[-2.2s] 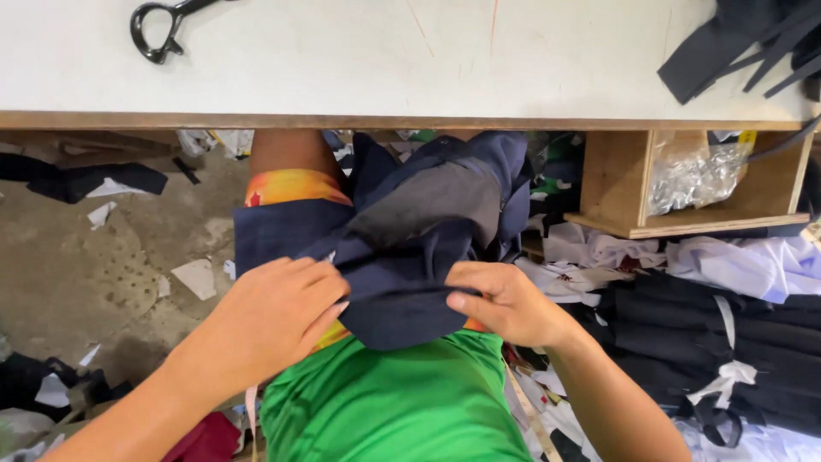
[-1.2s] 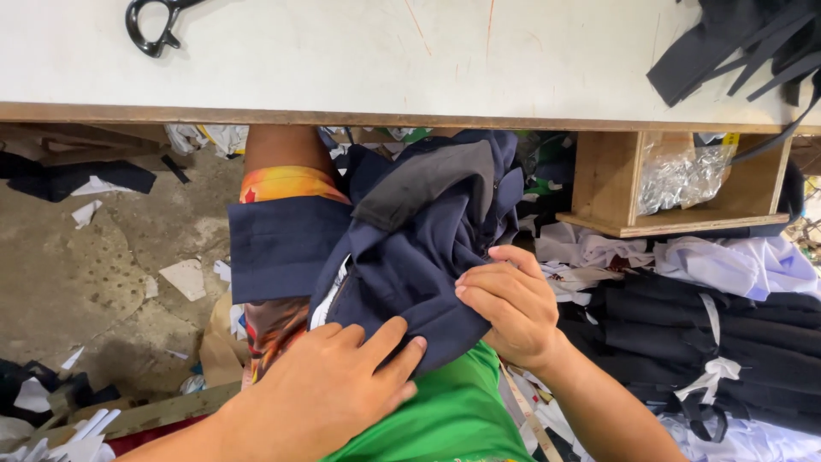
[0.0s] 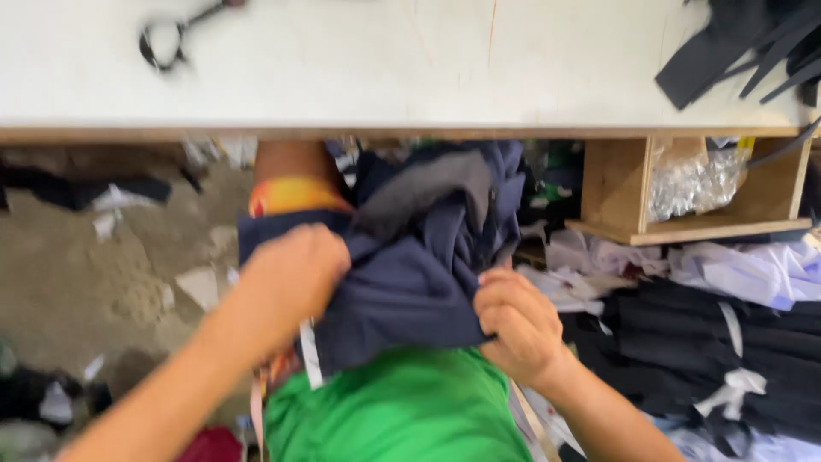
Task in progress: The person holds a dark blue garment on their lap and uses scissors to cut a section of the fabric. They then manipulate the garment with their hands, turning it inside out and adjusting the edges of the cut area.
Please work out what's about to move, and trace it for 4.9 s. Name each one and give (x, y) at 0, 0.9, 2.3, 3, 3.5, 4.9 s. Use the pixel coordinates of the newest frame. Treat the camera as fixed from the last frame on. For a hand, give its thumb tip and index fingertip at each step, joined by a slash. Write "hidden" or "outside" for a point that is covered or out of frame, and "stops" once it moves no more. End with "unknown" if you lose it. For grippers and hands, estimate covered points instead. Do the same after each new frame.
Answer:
dark blue garment: (410, 257) (407, 242) (409, 237) (402, 231) (413, 237) (454, 250)
left hand: (342, 257)/(336, 260) (346, 260)/(347, 278) (381, 258)/(385, 264) (347, 253)/(341, 233) (334, 223)/(325, 177) (394, 244)/(383, 254)
right hand: (469, 292)/(473, 313) (413, 276)/(413, 289) (441, 254)/(430, 286) (420, 281)/(416, 281) (494, 251)/(479, 250) (506, 311)/(495, 246)

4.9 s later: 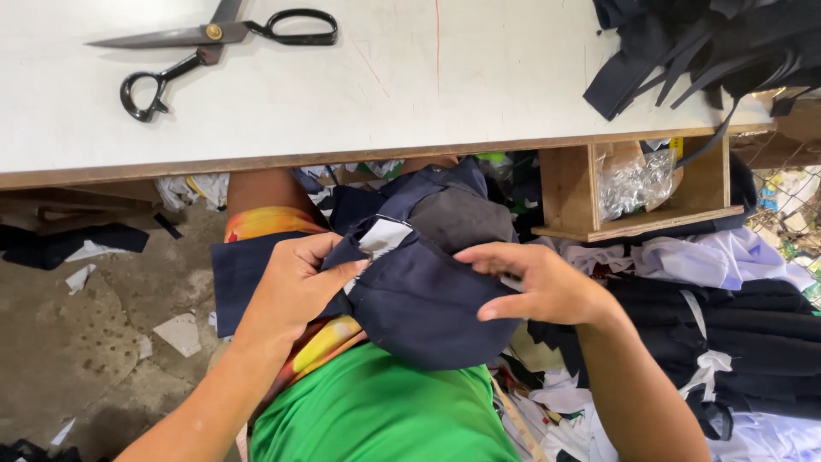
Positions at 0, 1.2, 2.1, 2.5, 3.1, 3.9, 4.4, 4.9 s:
dark blue garment: (423, 263) (417, 255) (424, 277) (409, 258) (405, 252) (410, 264) (403, 254) (403, 254)
left hand: (369, 262)/(360, 272) (358, 246)/(354, 243) (365, 387)/(408, 371) (441, 303)/(438, 306) (427, 291)/(424, 310) (412, 318)/(414, 318) (436, 316)/(432, 313) (439, 319)/(425, 323)
right hand: (476, 313)/(461, 257) (452, 287)/(452, 288) (506, 279)/(499, 279) (492, 309)/(488, 323) (486, 317)/(477, 328) (464, 318)/(471, 309) (483, 319)/(481, 336) (466, 325)/(468, 328)

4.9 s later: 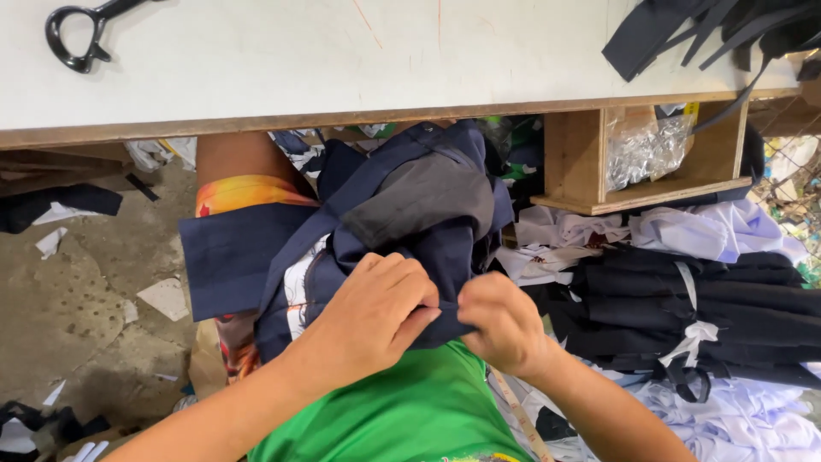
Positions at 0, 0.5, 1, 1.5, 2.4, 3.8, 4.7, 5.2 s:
left hand: (438, 311)/(422, 315) (440, 309)/(437, 302) (401, 306)/(392, 320) (404, 342)/(405, 288) (378, 232)/(365, 242) (379, 317)/(350, 328) (407, 261)/(416, 233) (400, 294)/(390, 276)
right hand: (466, 315)/(469, 318) (482, 308)/(472, 321) (482, 300)/(474, 319) (463, 296)/(457, 286) (408, 287)/(411, 298) (439, 277)/(436, 288) (414, 281)/(410, 286) (418, 306)/(404, 287)

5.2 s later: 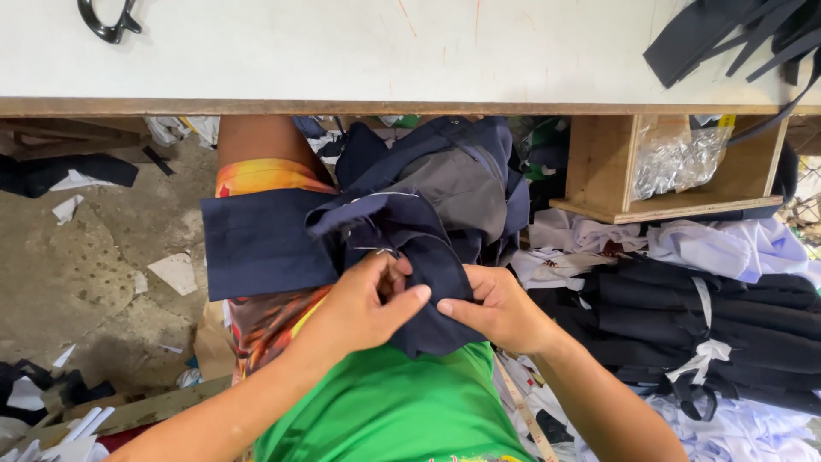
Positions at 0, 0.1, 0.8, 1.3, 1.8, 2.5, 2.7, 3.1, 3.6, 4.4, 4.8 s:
dark blue garment: (421, 231) (422, 230) (419, 233) (421, 234) (423, 247) (428, 236) (427, 236) (428, 236) (426, 220) (457, 239) (446, 232)
left hand: (418, 292)/(408, 273) (420, 303)/(411, 278) (411, 299)/(422, 285) (416, 296)/(419, 301) (375, 246)/(369, 247) (409, 285)/(406, 295) (446, 319)/(427, 264) (410, 296)/(409, 304) (365, 268)/(355, 257) (406, 156)/(397, 172) (411, 129)/(392, 149)
right hand: (436, 307)/(424, 286) (431, 317)/(417, 278) (435, 321)/(423, 271) (441, 318)/(425, 280) (464, 290)/(458, 297) (469, 271)/(466, 296) (463, 274)/(482, 302) (468, 273)/(469, 299) (479, 278)/(495, 299) (522, 249)/(515, 239) (476, 253)/(476, 251)

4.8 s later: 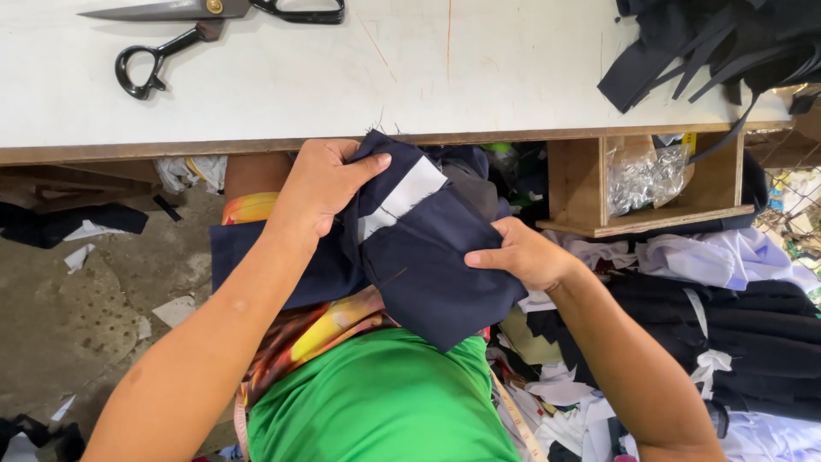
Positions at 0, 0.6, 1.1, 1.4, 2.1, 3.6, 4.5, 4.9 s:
dark blue garment: (430, 244) (429, 260) (432, 268) (430, 269) (428, 257) (429, 244) (426, 258) (426, 256)
left hand: (393, 155)/(378, 172) (383, 352)/(395, 343) (376, 375)/(390, 359) (376, 377)/(384, 359) (473, 312)/(471, 311) (450, 267)/(457, 266) (392, 340)/(415, 319) (439, 325)/(438, 311)
right hand: (459, 262)/(459, 260) (501, 284)/(492, 280) (509, 286)/(507, 293) (512, 290)/(501, 296) (491, 302)/(501, 326) (480, 299)/(489, 284) (487, 286)/(475, 302) (490, 302)/(489, 323)

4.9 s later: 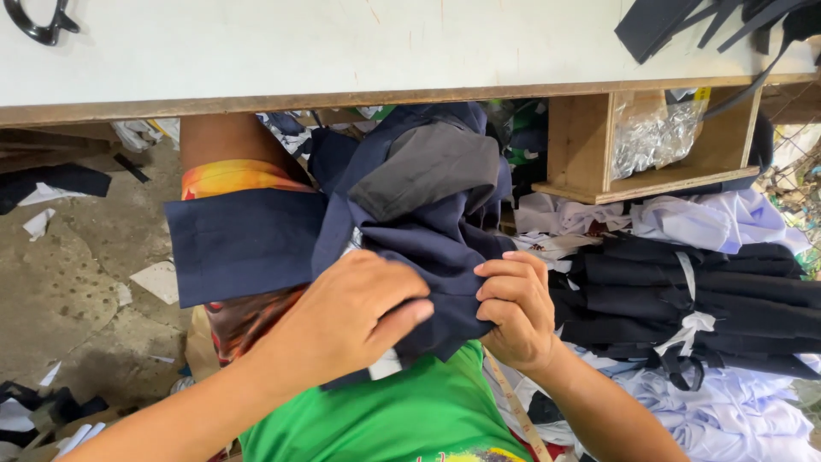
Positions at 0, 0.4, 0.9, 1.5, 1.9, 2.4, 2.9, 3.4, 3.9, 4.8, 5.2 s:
left hand: (429, 324)/(427, 304) (445, 285)/(437, 291) (435, 301)/(431, 310) (405, 290)/(432, 273) (382, 278)/(398, 272) (383, 292)/(385, 293) (380, 295)/(390, 293) (427, 349)/(431, 359) (292, 287)/(334, 233) (369, 212)/(366, 223) (332, 202)/(315, 166)
right hand: (486, 294)/(483, 314) (483, 292)/(471, 318) (482, 286)/(477, 314) (475, 294)/(481, 311) (473, 288)/(482, 309) (475, 282)/(482, 306) (465, 293)/(469, 314) (446, 297)/(455, 306) (490, 286)/(460, 249) (425, 282)/(426, 287) (441, 273)/(429, 268)

